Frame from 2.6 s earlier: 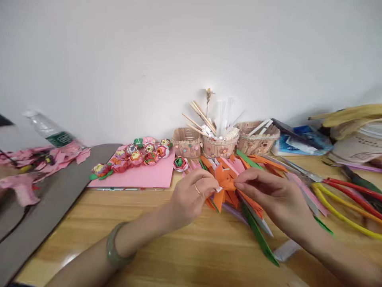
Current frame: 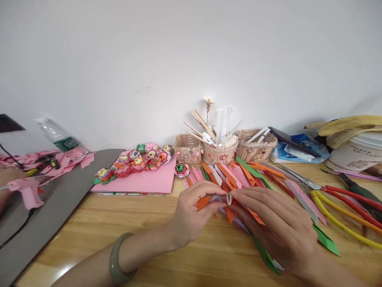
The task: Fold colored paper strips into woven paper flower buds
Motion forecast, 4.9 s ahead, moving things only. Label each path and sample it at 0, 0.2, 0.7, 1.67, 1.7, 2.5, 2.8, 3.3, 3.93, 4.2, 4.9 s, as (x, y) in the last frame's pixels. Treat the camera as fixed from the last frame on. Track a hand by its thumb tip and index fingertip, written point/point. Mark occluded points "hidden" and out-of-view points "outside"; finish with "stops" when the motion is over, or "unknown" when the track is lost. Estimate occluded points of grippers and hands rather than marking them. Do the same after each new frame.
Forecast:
orange and white folded paper flower: (229, 204) (229, 203) (228, 203) (227, 219) (227, 218) (227, 213) (223, 207) (224, 208) (226, 197) (224, 193) (222, 192)
left hand: (225, 204)/(226, 195) (224, 203)/(225, 198) (222, 202)/(228, 203) (227, 220)/(224, 211) (227, 220)/(224, 211) (222, 203)/(226, 203) (222, 198)/(220, 197) (221, 199)/(220, 202) (220, 192)/(219, 191) (216, 193)/(224, 195) (213, 191)/(223, 195)
right hand: (237, 206)/(231, 200) (239, 207)/(232, 204) (239, 206)/(233, 205) (227, 216)/(233, 216) (227, 216)/(232, 215) (236, 207)/(230, 208) (228, 201)/(226, 205) (229, 205)/(227, 208) (242, 201)/(234, 200) (231, 203)/(233, 201) (225, 201)/(235, 204)

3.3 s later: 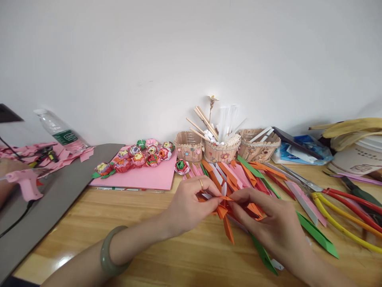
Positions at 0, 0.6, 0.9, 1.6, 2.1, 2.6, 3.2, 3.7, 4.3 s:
orange and white folded paper flower: (225, 207) (227, 196) (226, 192) (224, 191) (221, 192) (219, 188) (226, 205) (227, 203) (226, 213)
left hand: (222, 198)/(221, 201) (222, 191)/(220, 190) (217, 192)/(225, 194) (214, 189)/(224, 194) (209, 186)/(217, 189) (208, 173)/(205, 174) (225, 202)/(224, 195) (226, 204)/(223, 204) (228, 210)/(223, 207)
right hand: (231, 204)/(228, 207) (244, 200)/(237, 199) (233, 202)/(234, 200) (227, 200)/(237, 203) (227, 201)/(234, 203) (253, 178)/(247, 173) (231, 199)/(230, 197) (236, 204)/(236, 207) (233, 202)/(234, 208)

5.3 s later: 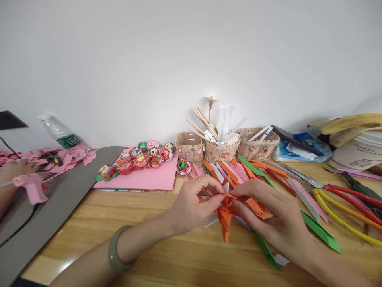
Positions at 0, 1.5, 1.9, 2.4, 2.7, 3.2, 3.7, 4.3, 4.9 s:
orange and white folded paper flower: (226, 209) (224, 190) (220, 188) (221, 186) (214, 183) (230, 201) (229, 202) (229, 202) (230, 215)
left hand: (225, 197)/(223, 197) (218, 187)/(220, 189) (210, 183)/(213, 186) (206, 175)/(208, 175) (203, 167)/(202, 172) (231, 200)/(224, 192) (226, 201)/(228, 197) (226, 203)/(228, 200) (234, 212)/(223, 200)
right hand: (236, 200)/(230, 201) (229, 193)/(235, 206) (228, 194)/(235, 208) (228, 197)/(236, 212) (248, 178)/(245, 184) (232, 194)/(228, 194) (234, 205)/(232, 202) (236, 205)/(236, 207) (229, 203)/(238, 205)

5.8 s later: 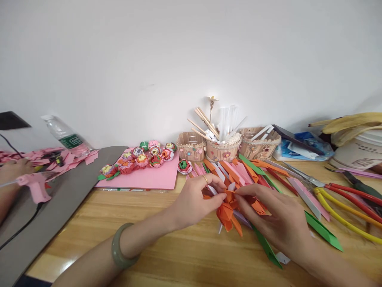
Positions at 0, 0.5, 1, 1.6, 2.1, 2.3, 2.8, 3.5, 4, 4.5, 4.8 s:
orange and white folded paper flower: (227, 207) (227, 206) (227, 207) (224, 192) (222, 191) (220, 191) (221, 188) (230, 200) (229, 199) (229, 213) (229, 211)
left hand: (226, 197)/(226, 194) (224, 197)/(223, 194) (224, 183)/(228, 185) (221, 186)/(223, 189) (214, 182)/(215, 184) (210, 180)/(213, 181) (207, 169)/(205, 171) (230, 197)/(225, 189) (229, 198)/(224, 197) (232, 199)/(225, 195) (230, 199)/(228, 199)
right hand: (238, 199)/(234, 199) (233, 197)/(230, 199) (235, 197)/(232, 201) (228, 192)/(234, 206) (228, 193)/(238, 207) (227, 195)/(239, 209) (244, 178)/(245, 189) (235, 198)/(229, 188) (236, 200)/(235, 195) (231, 200)/(234, 203) (238, 199)/(235, 204)

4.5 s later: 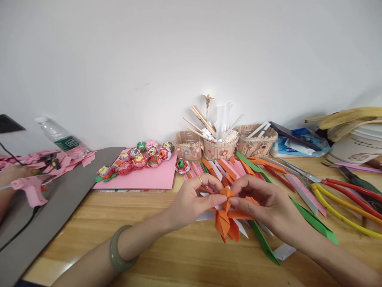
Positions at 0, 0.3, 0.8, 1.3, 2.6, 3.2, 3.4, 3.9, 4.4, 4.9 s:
orange and white folded paper flower: (226, 211) (225, 209) (225, 206) (223, 205) (216, 190) (217, 187) (216, 186) (221, 195) (227, 201) (227, 199)
left hand: (228, 197)/(222, 194) (226, 197)/(225, 197) (223, 192)/(221, 192) (219, 186)/(224, 182) (204, 180)/(204, 181) (202, 172)/(200, 172) (203, 168)/(203, 169) (219, 183)/(211, 184) (227, 195)/(221, 191) (223, 195)/(221, 193)
right hand: (227, 199)/(231, 201) (234, 197)/(232, 202) (234, 195)/(231, 198) (235, 200)/(232, 202) (222, 197)/(234, 212) (224, 202)/(232, 219) (248, 181)/(247, 195) (232, 190)/(225, 188) (232, 197)/(231, 198) (235, 201)/(232, 201)

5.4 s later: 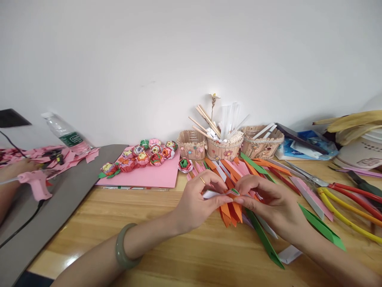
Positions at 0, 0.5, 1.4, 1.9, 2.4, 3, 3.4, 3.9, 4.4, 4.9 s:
orange and white folded paper flower: (231, 203) (231, 208) (231, 211) (232, 209) (231, 206) (226, 192) (226, 192) (226, 194) (225, 191) (229, 210)
left hand: (234, 198)/(226, 193) (235, 199)/(225, 194) (231, 198)/(226, 197) (230, 196)/(227, 194) (228, 191)/(232, 186) (225, 191)/(225, 191) (217, 187)/(219, 190) (217, 184)/(218, 188) (215, 177)/(214, 177) (224, 189)/(223, 189)
right hand: (236, 198)/(241, 201) (235, 199)/(239, 202) (237, 200)/(235, 203) (241, 197)/(238, 197) (240, 198)/(238, 202) (230, 193)/(235, 205) (231, 192)/(236, 206) (233, 191)/(240, 202) (251, 190)/(262, 212) (234, 192)/(233, 195)

